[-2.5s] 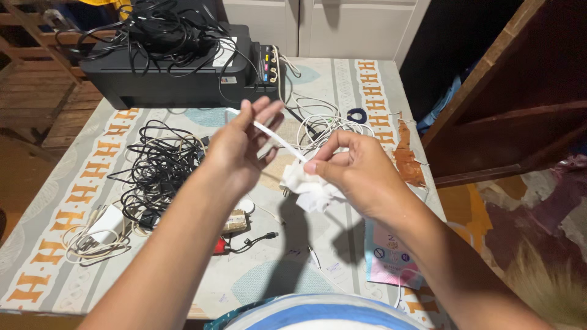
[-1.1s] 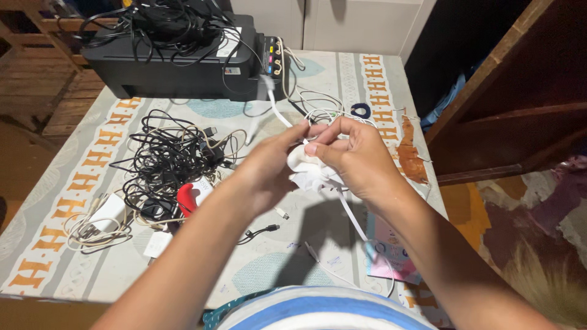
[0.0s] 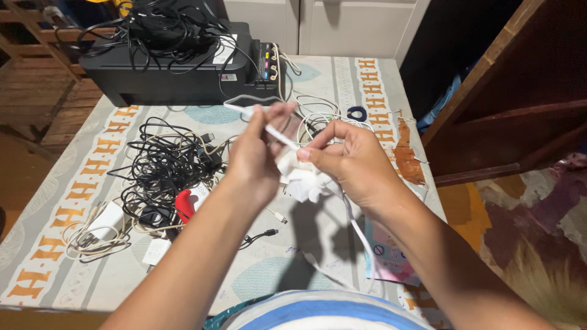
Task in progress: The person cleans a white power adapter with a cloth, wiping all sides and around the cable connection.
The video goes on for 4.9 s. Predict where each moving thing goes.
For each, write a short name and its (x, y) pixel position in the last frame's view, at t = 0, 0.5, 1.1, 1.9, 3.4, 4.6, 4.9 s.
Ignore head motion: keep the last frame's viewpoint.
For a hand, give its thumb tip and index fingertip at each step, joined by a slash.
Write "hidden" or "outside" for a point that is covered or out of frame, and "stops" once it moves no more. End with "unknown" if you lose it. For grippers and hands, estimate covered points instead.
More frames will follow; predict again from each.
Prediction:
white cleaning cloth: (304, 178) (302, 185) (306, 178) (303, 176) (306, 198) (311, 187) (309, 195)
flat white cable: (280, 137) (265, 141) (269, 126) (261, 120) (260, 135) (266, 125) (253, 123)
left hand: (257, 107)/(284, 106) (238, 116)/(263, 111) (247, 99)/(273, 102) (261, 110)/(285, 117) (255, 122)/(274, 114) (287, 136)/(309, 131) (256, 119)/(277, 118)
right hand: (301, 154)/(309, 152) (298, 162)/(307, 161) (303, 155)/(311, 153) (303, 157)/(308, 152) (306, 178)/(310, 175) (308, 164)/(309, 157) (308, 173)/(308, 169)

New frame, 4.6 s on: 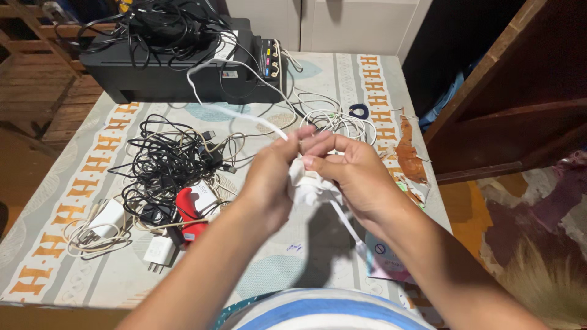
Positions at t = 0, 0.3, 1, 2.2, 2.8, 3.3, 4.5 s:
white cleaning cloth: (312, 186) (310, 194) (314, 185) (311, 228) stops
flat white cable: (266, 124) (253, 122) (250, 120) (227, 124) (286, 125) (256, 91) (281, 100)
left hand: (287, 135)/(309, 129) (257, 118)/(278, 116) (270, 123)/(293, 122) (244, 145)/(242, 172) (279, 172)/(270, 197) (262, 151)/(268, 171) (232, 104)/(249, 106)
right hand: (309, 163)/(309, 155) (308, 172)/(308, 168) (310, 160)/(313, 156) (354, 203)/(350, 202) (361, 135)/(373, 115) (339, 124)/(340, 125) (321, 98)/(310, 114)

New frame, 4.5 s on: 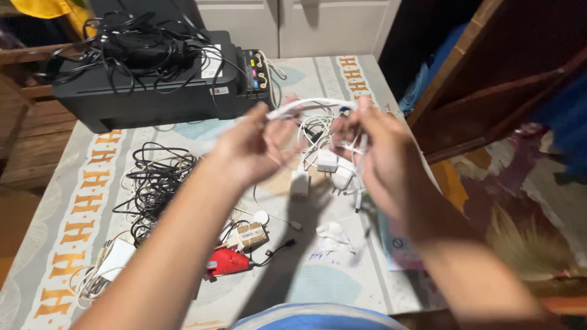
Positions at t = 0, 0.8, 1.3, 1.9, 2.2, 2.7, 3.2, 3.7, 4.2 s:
flat white cable: (312, 102) (366, 174) (327, 168) (343, 157) (365, 142) (365, 126) (368, 144) stops
white power adapter with cream cable: (116, 259) (116, 259) (116, 259) (116, 259) (116, 259) (116, 259) (116, 259) (116, 259) (117, 234)
left hand: (259, 106)/(277, 109) (355, 159)/(358, 169) (331, 146)/(341, 152) (299, 148)/(303, 161) (255, 162)/(258, 168) (246, 185)/(246, 179) (227, 186)/(237, 181) (179, 238)/(186, 226) (143, 236)/(128, 218)
right hand: (364, 105)/(349, 123) (366, 105)/(356, 113) (338, 161)/(329, 166) (331, 140)/(328, 147) (359, 129)/(372, 130) (351, 141)/(374, 124) (246, 242)/(243, 224) (226, 233)/(234, 226) (217, 233)/(221, 228)

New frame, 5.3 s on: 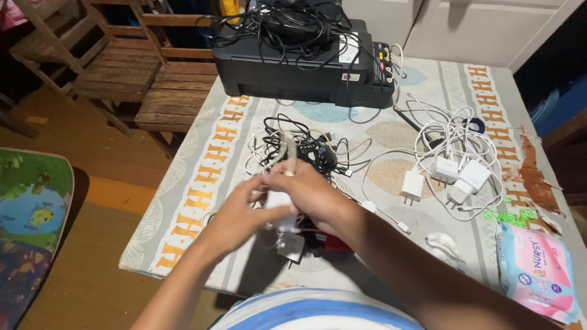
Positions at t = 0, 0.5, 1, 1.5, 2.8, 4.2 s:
white power adapter with cream cable: (280, 208) (371, 197) (431, 201) (448, 216) (370, 211) (467, 262)
left hand: (294, 206)/(284, 184) (238, 152)/(250, 165) (234, 162)/(234, 163) (343, 176)/(344, 177) (316, 126)/(335, 151) (347, 102)/(349, 109)
right hand: (262, 173)/(267, 176) (400, 135)/(373, 139) (489, 143)/(451, 139) (487, 145)/(444, 145) (359, 141)/(352, 165) (437, 213)/(433, 211)

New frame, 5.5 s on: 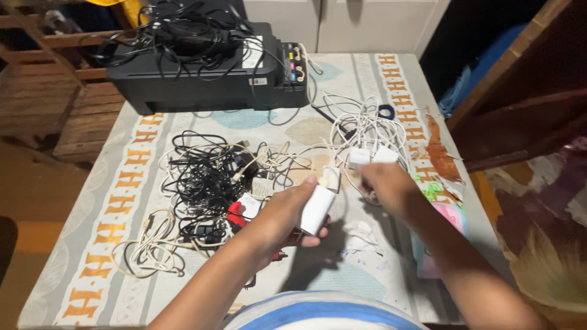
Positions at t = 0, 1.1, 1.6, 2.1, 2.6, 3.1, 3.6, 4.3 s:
white cleaning cloth: (360, 237) (331, 164) (353, 138) (336, 137) (342, 136) (373, 138) (369, 142) (347, 145)
white power adapter with cream cable: (316, 209) (318, 145) (333, 148) (333, 150) (342, 148) (339, 152) (334, 152) (338, 155)
left hand: (312, 177)/(329, 204) (300, 128)/(326, 142) (310, 135)/(338, 141) (311, 130)/(344, 130) (336, 139)/(345, 118) (316, 132)/(349, 139) (328, 141)/(353, 145) (323, 135)/(353, 144)
right hand: (363, 175)/(368, 192) (342, 165)/(337, 156) (361, 141)/(353, 131) (347, 141)/(340, 130) (358, 137)/(351, 129) (384, 137)/(375, 130) (369, 135)/(358, 123) (351, 141)/(343, 133)

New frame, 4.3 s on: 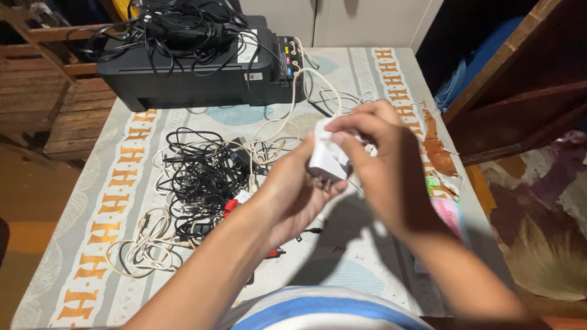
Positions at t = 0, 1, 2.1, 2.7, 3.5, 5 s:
white cleaning cloth: (335, 143) (345, 129) (335, 188) (359, 182) (327, 179) (307, 203)
white power adapter with cream cable: (328, 152) (323, 143) (322, 173) (350, 196) (331, 177) (306, 170)
left hand: (313, 132)/(344, 141) (330, 129)/(334, 125) (310, 146)/(331, 136) (317, 178)/(331, 159) (315, 155)/(332, 143) (275, 137)/(321, 151)
right hand: (340, 138)/(332, 129) (343, 112)/(332, 106) (341, 190)/(333, 180) (371, 181)/(360, 176) (337, 179)/(329, 170) (318, 203)/(312, 193)

